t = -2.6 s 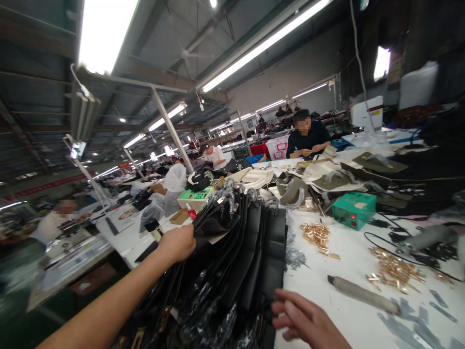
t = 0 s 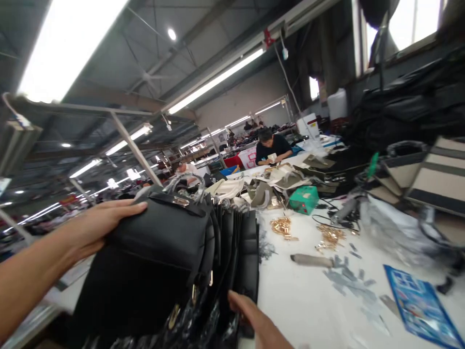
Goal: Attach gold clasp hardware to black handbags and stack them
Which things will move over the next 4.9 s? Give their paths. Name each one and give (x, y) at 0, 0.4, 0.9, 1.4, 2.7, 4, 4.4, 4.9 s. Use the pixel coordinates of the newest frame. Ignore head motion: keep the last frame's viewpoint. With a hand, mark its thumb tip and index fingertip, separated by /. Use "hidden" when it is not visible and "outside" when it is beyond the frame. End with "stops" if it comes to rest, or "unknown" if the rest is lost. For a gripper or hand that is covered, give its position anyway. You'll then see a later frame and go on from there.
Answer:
black handbag with wrapped handle: (149, 257) (211, 298) outside outside outside (334, 333) (334, 329) outside
small gold clasp piece: hidden hidden hidden hidden hidden hidden (291, 239) (302, 308)

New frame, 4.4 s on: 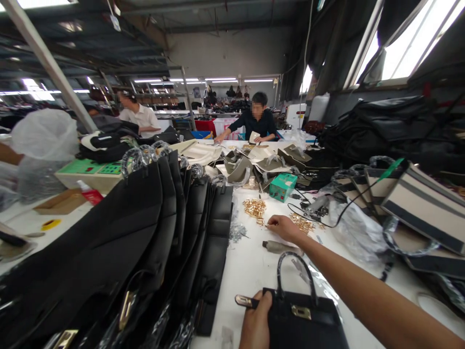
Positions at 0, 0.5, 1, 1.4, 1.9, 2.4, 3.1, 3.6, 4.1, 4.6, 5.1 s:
black handbag with wrapped handle: (302, 325) outside outside outside outside outside outside outside outside outside outside
small gold clasp piece: (266, 225) (288, 318) (289, 324) (282, 323) (278, 321) (275, 323) (279, 321) (281, 318) (284, 325) (282, 321) (267, 320)
left hand: (268, 290)/(272, 289) (272, 298)/(276, 303) (276, 313)/(273, 331) (269, 315)/(271, 325) (270, 318)/(274, 323) (269, 316)/(273, 329) (266, 313)/(267, 307) (288, 327)/(280, 313) (291, 320)/(279, 307) (293, 332)/(281, 314) (276, 290)/(269, 280)
right hand: (269, 226)/(269, 227) (292, 316)/(294, 316) (289, 332)/(291, 334) (286, 332)/(287, 331) (281, 332)/(276, 317) (279, 331)/(276, 327) (280, 330)/(279, 324) (296, 323)/(294, 299) (305, 325)/(298, 320) (341, 314)/(341, 321) (332, 289)/(333, 321)

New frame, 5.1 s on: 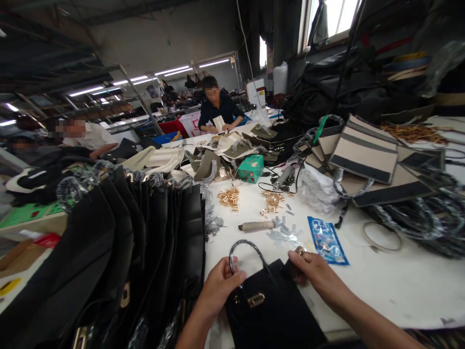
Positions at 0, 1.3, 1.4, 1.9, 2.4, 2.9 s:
black handbag with wrapped handle: (272, 310) (265, 304) (267, 311) (278, 331) (278, 322) (277, 321)
small gold clasp piece: (237, 299) (242, 314) (241, 316) (240, 309) (245, 310) (246, 310)
small gold clasp piece: hidden (229, 214) (232, 219) (258, 276) (292, 283) (286, 276)
left hand: (241, 271)/(241, 263) (252, 293)/(256, 280) (252, 292)/(255, 279) (257, 288)/(256, 275) (259, 287)/(258, 274) (258, 287)/(259, 272)
right hand: (289, 251)/(295, 276) (231, 217)/(233, 217) (234, 221)/(237, 219) (262, 284)/(257, 276) (299, 293)/(294, 287) (288, 278)/(289, 280)

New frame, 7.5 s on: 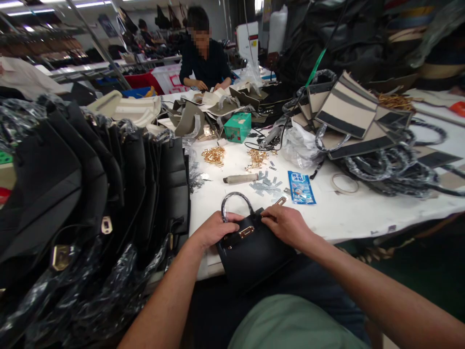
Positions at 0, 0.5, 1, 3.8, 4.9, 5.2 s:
black handbag with wrapped handle: (256, 248) (253, 251) (252, 251) (244, 246) (271, 257) (270, 257)
small gold clasp piece: (229, 247) (228, 252) (227, 252) (224, 257) (243, 242) (240, 242)
small gold clasp piece: (261, 217) (261, 218) (261, 217) (263, 233) hidden hidden
left hand: (240, 230)/(248, 221) (238, 233)/(246, 226) (236, 232)/(243, 225) (237, 226)/(230, 212) (257, 228)/(259, 222) (256, 228)/(258, 223)
right hand: (264, 219)/(262, 218) (264, 221)/(261, 219) (265, 221)/(259, 217) (270, 233)/(262, 238) (307, 242)/(302, 244) (312, 262)/(307, 262)

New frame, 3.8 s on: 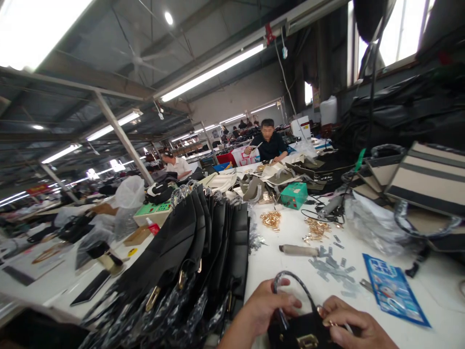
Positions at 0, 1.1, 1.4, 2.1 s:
black handbag with wrapped handle: (305, 334) outside stops
small gold clasp piece: (281, 337) (302, 325) stops
left hand: (295, 303)/(289, 284) (321, 316)/(325, 312) (320, 316)/(324, 312) (319, 319)/(324, 316)
right hand: (335, 326)/(328, 334) outside outside outside

